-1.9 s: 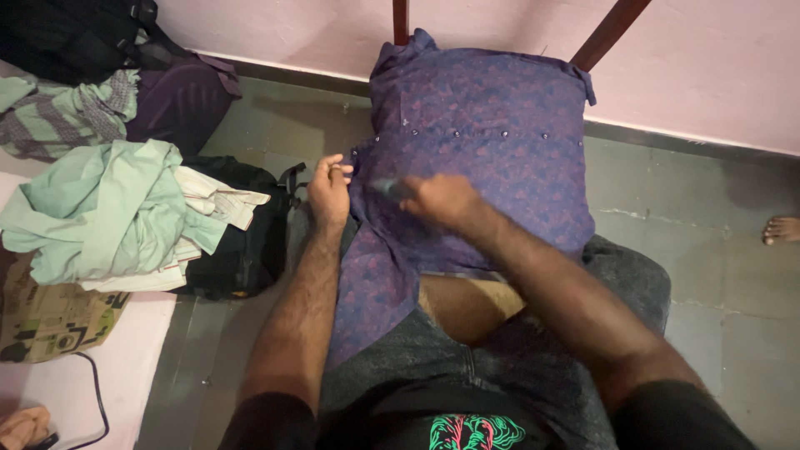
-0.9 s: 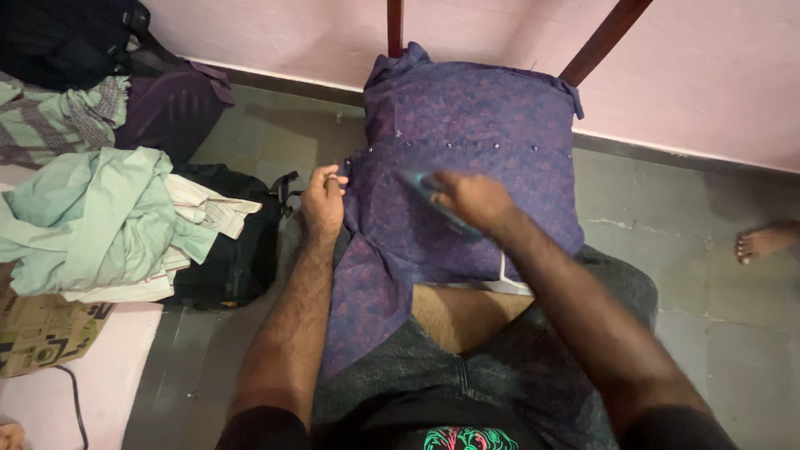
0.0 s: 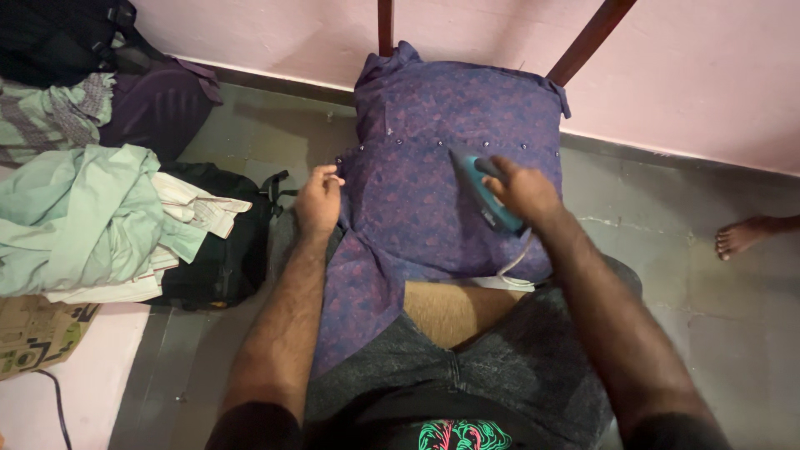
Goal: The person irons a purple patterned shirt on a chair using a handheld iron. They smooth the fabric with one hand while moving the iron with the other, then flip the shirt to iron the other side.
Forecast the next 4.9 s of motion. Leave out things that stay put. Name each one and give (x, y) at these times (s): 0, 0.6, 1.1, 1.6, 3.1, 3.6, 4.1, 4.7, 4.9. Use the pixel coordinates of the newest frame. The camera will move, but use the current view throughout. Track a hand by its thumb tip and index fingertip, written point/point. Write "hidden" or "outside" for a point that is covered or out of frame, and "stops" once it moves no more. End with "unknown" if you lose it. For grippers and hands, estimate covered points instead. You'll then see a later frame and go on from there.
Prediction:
teal and grey iron: (485, 191) (489, 224) (536, 197) (535, 204) (540, 240) (545, 236) (436, 135) (472, 105) (479, 104)
left hand: (333, 176)/(332, 166) (391, 233)/(378, 174) (391, 232)/(378, 179) (391, 233)/(380, 179) (392, 233)/(377, 180) (388, 231)/(377, 184) (388, 230)/(377, 182) (389, 213)/(382, 189) (397, 200)/(394, 177)
right hand: (486, 181)/(493, 157) (495, 219)/(504, 198) (546, 183)/(558, 174) (548, 187)/(559, 182) (559, 229)/(571, 223) (558, 242)/(566, 215) (438, 129)/(445, 113) (476, 83)/(479, 70) (480, 85)/(483, 71)

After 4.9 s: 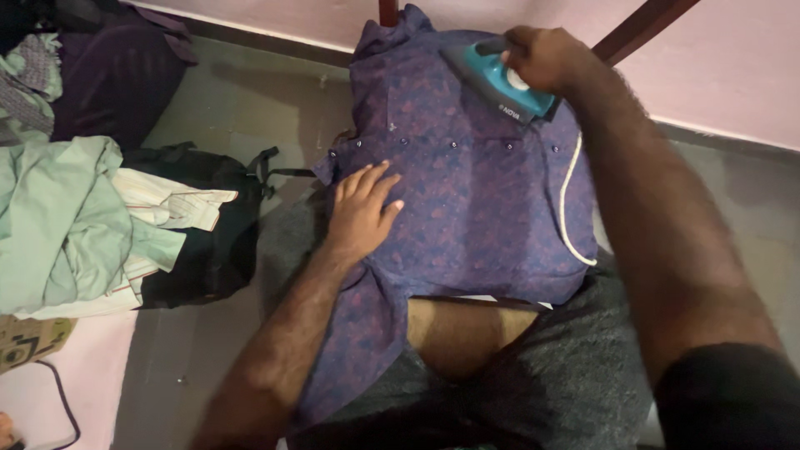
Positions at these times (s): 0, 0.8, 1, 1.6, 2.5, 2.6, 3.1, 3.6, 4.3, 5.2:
teal and grey iron: (502, 80) (549, 93) (568, 97) (584, 128) (521, 97) (484, 104) (458, 83) (461, 115) (541, 94) (633, 111)
left hand: (399, 205)/(396, 175) (472, 148)/(456, 102) (463, 141)/(445, 93) (454, 133)/(424, 87) (428, 106)/(408, 76) (409, 96)/(401, 73) (385, 85)/(387, 69) (386, 80)/(373, 68) (445, 125)/(434, 91) (463, 154)/(440, 100)
right hand: (506, 55)/(511, 33) (564, 68)/(580, 61) (582, 71)/(595, 61) (599, 104)/(617, 91) (541, 91)/(553, 71) (508, 95)/(507, 77) (463, 57)/(470, 46) (461, 102)/(458, 79) (547, 64)/(573, 53) (646, 127)/(672, 103)

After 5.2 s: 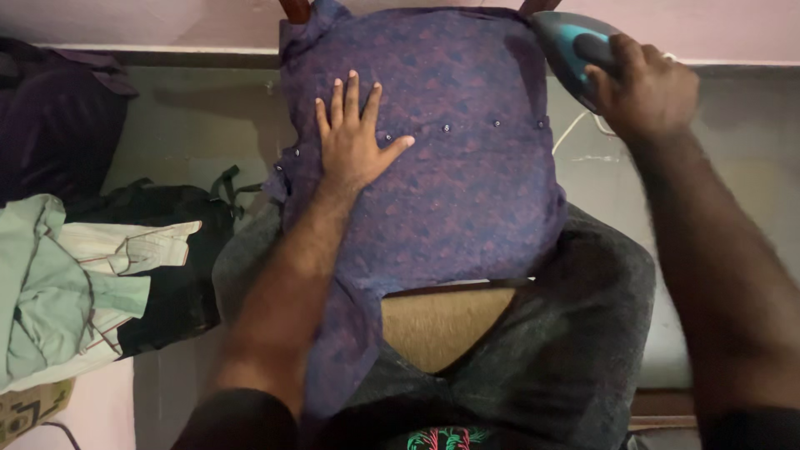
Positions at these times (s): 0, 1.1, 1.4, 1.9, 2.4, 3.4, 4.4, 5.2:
teal and grey iron: (580, 60) (492, 189) (551, 166) (573, 183) (390, 230) (549, 176) (396, 229) (534, 187)
left hand: (410, 140)/(374, 86) (349, 166)/(333, 132) (354, 166)/(333, 131) (322, 158)/(283, 146) outside outside (394, 225)/(389, 226) (390, 232)/(367, 193)
right hand: (597, 76)/(620, 43) (506, 184)/(509, 140) (579, 160)/(583, 131) (606, 177)/(610, 151) (408, 241)/(407, 196) (574, 177)/(589, 147) (408, 221)/(406, 190) (551, 194)/(570, 156)

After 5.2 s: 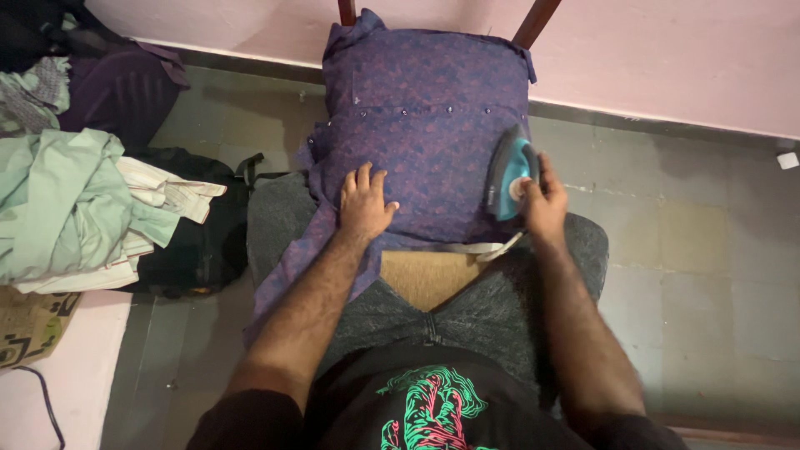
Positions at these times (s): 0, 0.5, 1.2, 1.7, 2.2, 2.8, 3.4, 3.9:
teal and grey iron: (512, 177) (395, 177) (521, 177) (426, 185) (385, 153) (393, 179) (423, 151) (433, 176)
left hand: (396, 206)/(383, 169) (379, 192)/(375, 163) (393, 196)/(372, 161) (357, 169)/(351, 161) (357, 161)/(332, 146) (342, 157)/(334, 149) (394, 194)/(382, 158) (397, 204)/(381, 160)
right hand: (525, 181)/(540, 155) (405, 182)/(408, 146) (542, 171)/(554, 152) (437, 188)/(438, 157) (394, 150)/(394, 120) (397, 178)/(401, 148) (432, 144)/(441, 121) (438, 174)/(452, 149)

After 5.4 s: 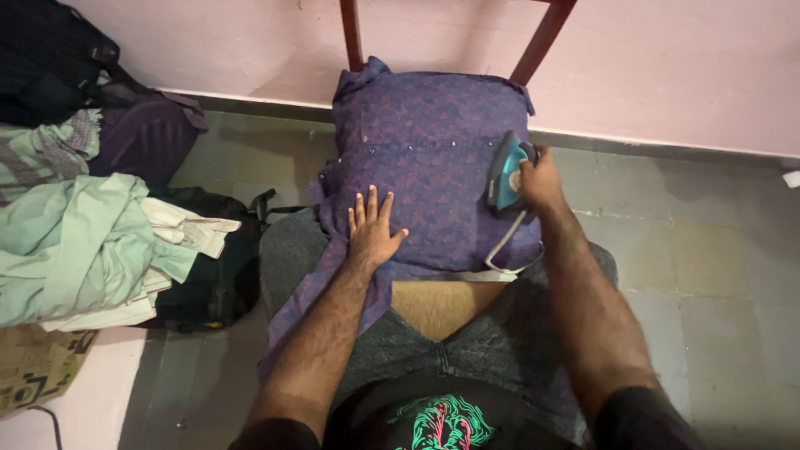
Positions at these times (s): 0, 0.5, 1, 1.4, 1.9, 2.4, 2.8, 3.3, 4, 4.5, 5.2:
teal and grey iron: (509, 175) (507, 222) (532, 204) (522, 226) (487, 221) (516, 163) (507, 181) (473, 163) (490, 207) (472, 205) (508, 198)
left hand: (405, 234)/(389, 193) (404, 234)/(388, 193) (404, 235)/(388, 193) (404, 235)/(388, 193) (405, 234)/(388, 192) (405, 234)/(389, 193) (404, 235)/(388, 193) (405, 236)/(389, 195) (405, 224)/(382, 192) (402, 213)/(363, 186) (408, 205)/(387, 173)
right hand: (524, 160)/(536, 143) (522, 216)/(536, 201) (551, 193)/(564, 181) (537, 220)/(553, 205) (497, 222)/(510, 202) (532, 147)/(537, 135) (521, 164)/(527, 151) (481, 143)/(494, 127) (500, 201)/(512, 180) (479, 199)/(487, 175) (521, 185)/(530, 166)

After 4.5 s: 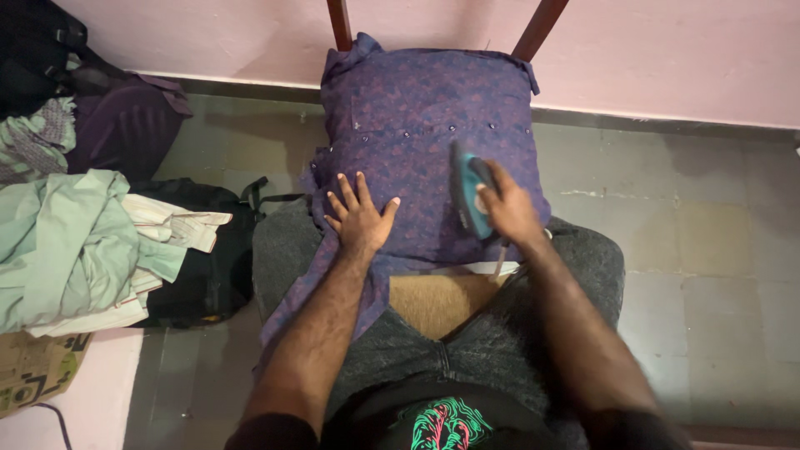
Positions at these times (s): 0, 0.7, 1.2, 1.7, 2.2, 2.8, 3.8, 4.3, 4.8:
teal and grey iron: (472, 191) (510, 180) (523, 164) (473, 102) (523, 85) (519, 55) (445, 73) stops
left hand: (398, 202)/(357, 173) (405, 193)/(381, 159) (398, 182)/(358, 150) (398, 182)/(359, 151) (401, 184)/(363, 154) (400, 185)/(361, 155) (400, 185)/(362, 155) (388, 176)/(359, 151) (364, 177)/(362, 171)
right hand: (480, 187)/(489, 160) (525, 171)/(536, 149) (532, 153)/(541, 133) (475, 86)/(478, 71) (532, 74)/(529, 65) (558, 64)/(556, 48) (465, 93)/(469, 60) (506, 124)/(510, 112) (515, 181)/(521, 180)

